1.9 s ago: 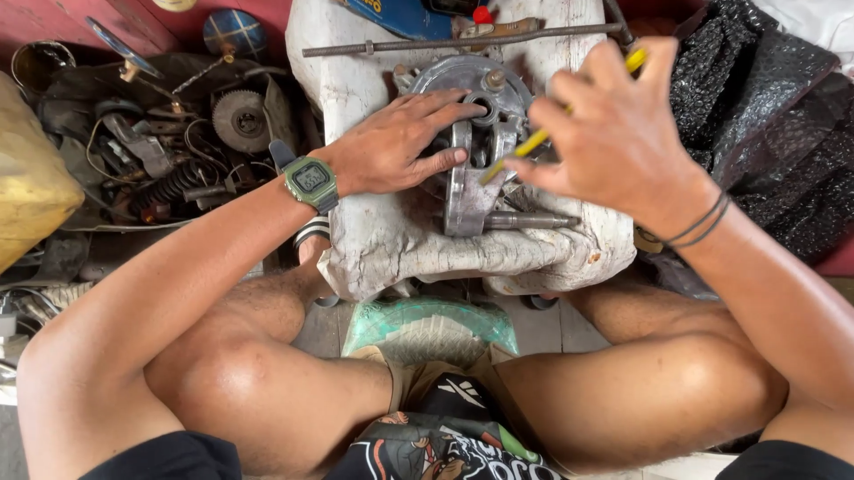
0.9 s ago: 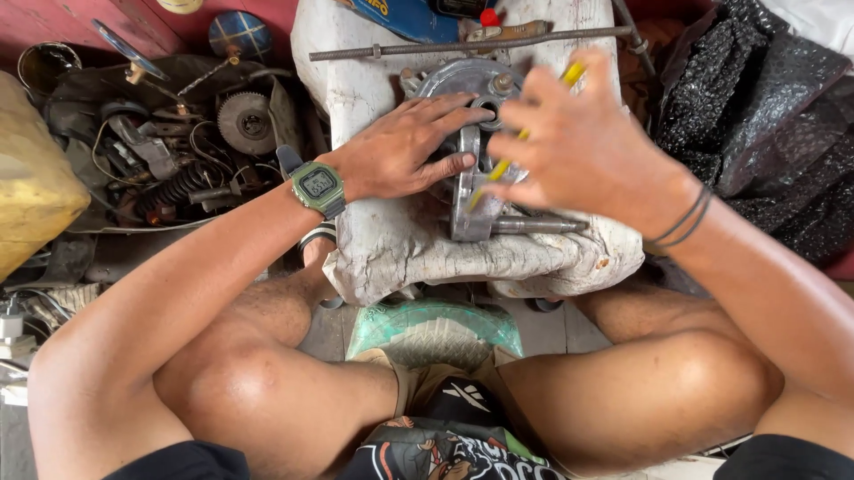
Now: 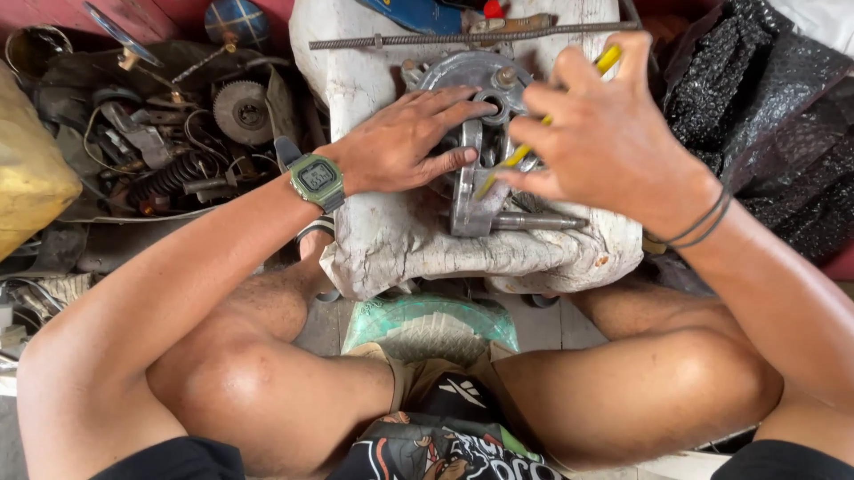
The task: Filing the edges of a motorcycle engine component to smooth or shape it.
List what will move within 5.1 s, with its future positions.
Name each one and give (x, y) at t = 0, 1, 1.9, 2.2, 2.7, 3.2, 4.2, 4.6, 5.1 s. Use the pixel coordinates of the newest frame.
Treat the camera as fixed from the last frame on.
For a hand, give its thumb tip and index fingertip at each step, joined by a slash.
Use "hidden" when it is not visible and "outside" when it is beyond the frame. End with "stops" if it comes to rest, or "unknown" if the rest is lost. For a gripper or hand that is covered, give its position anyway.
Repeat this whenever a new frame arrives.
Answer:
yellow-handled hand file: (526, 148) (539, 153) (562, 133) (560, 133) (535, 161) (533, 158) (516, 162) (543, 133) (517, 168)
right hand: (486, 175)/(530, 132) (509, 172)/(550, 130) (516, 162)/(563, 121) (513, 161)/(555, 118) (502, 174)/(546, 135) (503, 173)/(542, 133) (482, 180)/(526, 138) (505, 161)/(544, 119) (486, 184)/(522, 146)

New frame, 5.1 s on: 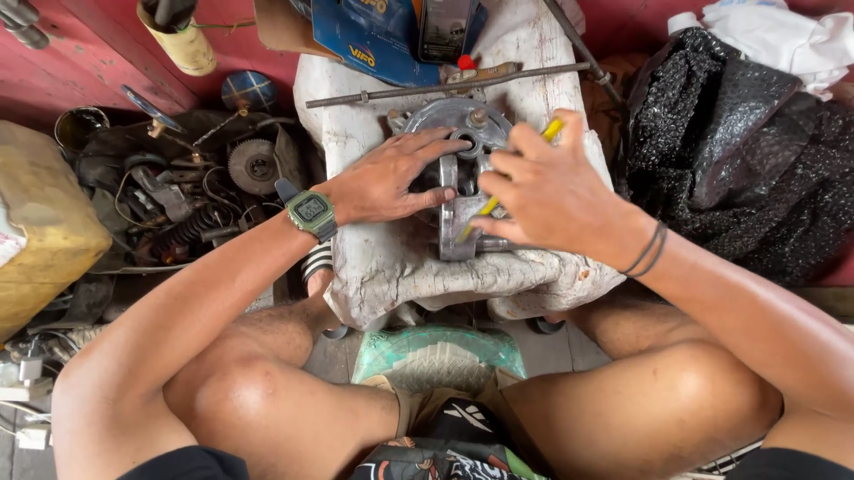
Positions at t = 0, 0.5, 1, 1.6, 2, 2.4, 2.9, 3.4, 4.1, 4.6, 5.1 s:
yellow-handled hand file: (499, 197) (516, 165) (494, 195) (496, 194) (517, 163) (505, 191) (516, 156) (499, 167) (525, 167) (516, 171) (506, 202)
right hand: (472, 213)/(502, 177) (475, 191)/(513, 151) (466, 209)/(498, 170) (470, 207)/(501, 170) (480, 187)/(515, 151) (469, 209)/(504, 175) (474, 185)/(510, 144) (467, 192)/(500, 155) (483, 193)/(521, 154) (484, 190)/(519, 152) (476, 215)/(512, 179)

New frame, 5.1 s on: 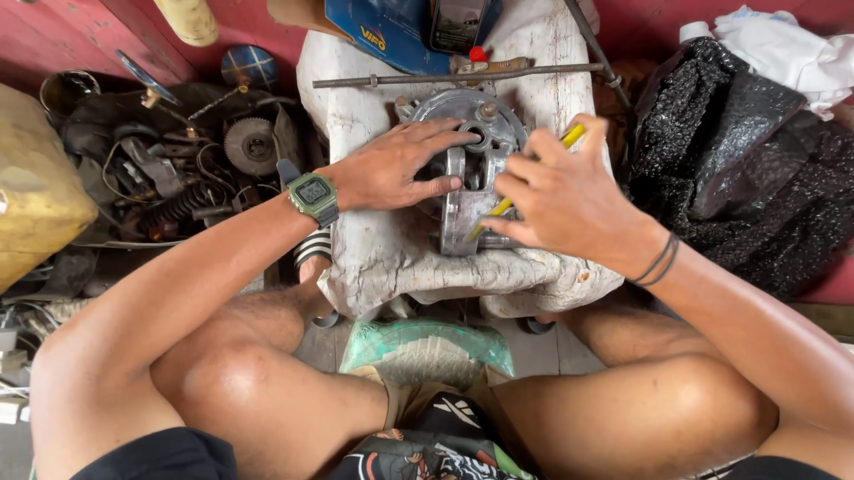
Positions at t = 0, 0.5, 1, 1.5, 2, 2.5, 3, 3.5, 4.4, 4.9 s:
yellow-handled hand file: (511, 199) (537, 158) (511, 187) (526, 181) (531, 165) (506, 197) (541, 166) (518, 180) (515, 184) (519, 210)
left hand: (457, 183)/(472, 133) (458, 184)/(473, 135) (457, 184)/(472, 133) (457, 186)/(472, 135) (457, 184)/(471, 134) (456, 184)/(472, 133) (458, 185)/(473, 135) (459, 186)/(475, 135) (461, 49)/(473, 3) unknown
right hand: (481, 210)/(519, 175) (495, 180)/(531, 144) (479, 201)/(518, 167) (488, 200)/(526, 169) (493, 187)/(531, 155) (482, 214)/(511, 185) (502, 175)/(535, 146) (485, 192)/(520, 157) (484, 197)/(521, 173) (494, 220)/(529, 199)

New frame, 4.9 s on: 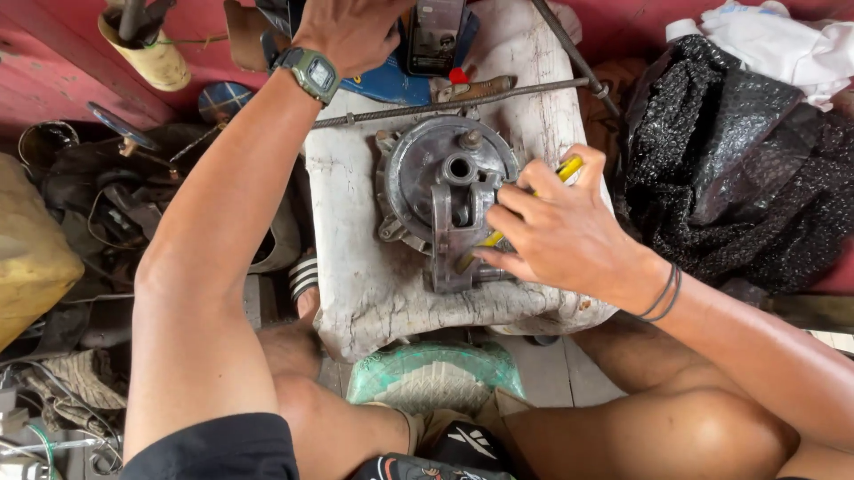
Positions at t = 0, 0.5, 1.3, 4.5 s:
yellow-handled hand file: (500, 235) (492, 252) (516, 210) (507, 222)
right hand: (477, 246)/(509, 223) (468, 271)/(494, 245) (480, 225)/(516, 196) (471, 236)/(506, 207)

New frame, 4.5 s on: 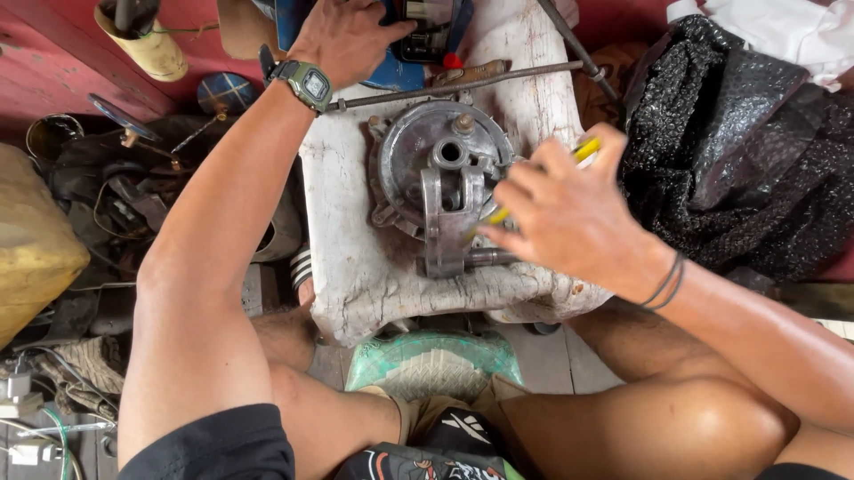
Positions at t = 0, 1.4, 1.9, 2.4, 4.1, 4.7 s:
yellow-handled hand file: (508, 209) (504, 216) (498, 224) (522, 191) (522, 191) (490, 240)
right hand: (472, 224)/(508, 194) (474, 228)/(507, 200) (470, 231)/(503, 207) (479, 209)/(518, 180) (476, 212)/(515, 180) (460, 249)/(492, 226)

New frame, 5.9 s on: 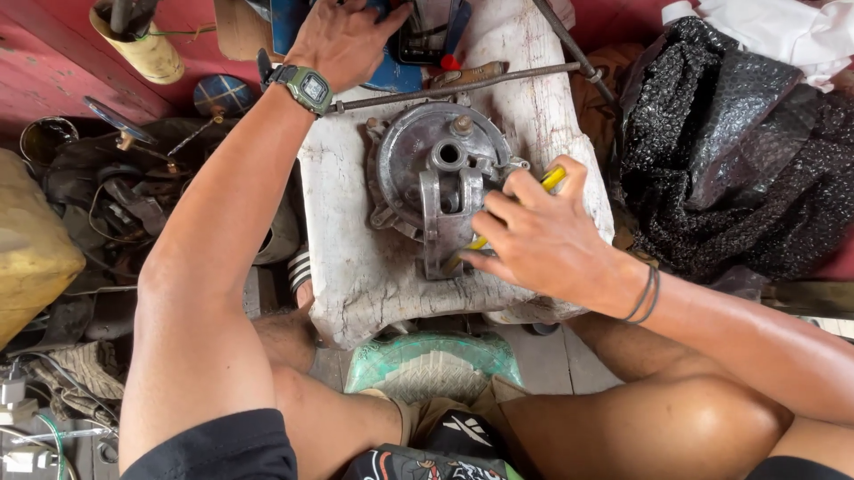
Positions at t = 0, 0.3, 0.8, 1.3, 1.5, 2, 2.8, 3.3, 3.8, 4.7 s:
yellow-handled hand file: (490, 236) (494, 226) (498, 223) (517, 192) (480, 249) (495, 221) (508, 205) (487, 235) (507, 203) (504, 217)
right hand: (459, 244)/(492, 221) (463, 239)/(497, 215) (467, 232)/(501, 204) (472, 212)/(510, 187) (451, 259)/(483, 233) (461, 232)/(496, 208) (467, 223)/(508, 198) (453, 250)/(488, 227) (468, 216)/(508, 193) (463, 233)/(500, 208)

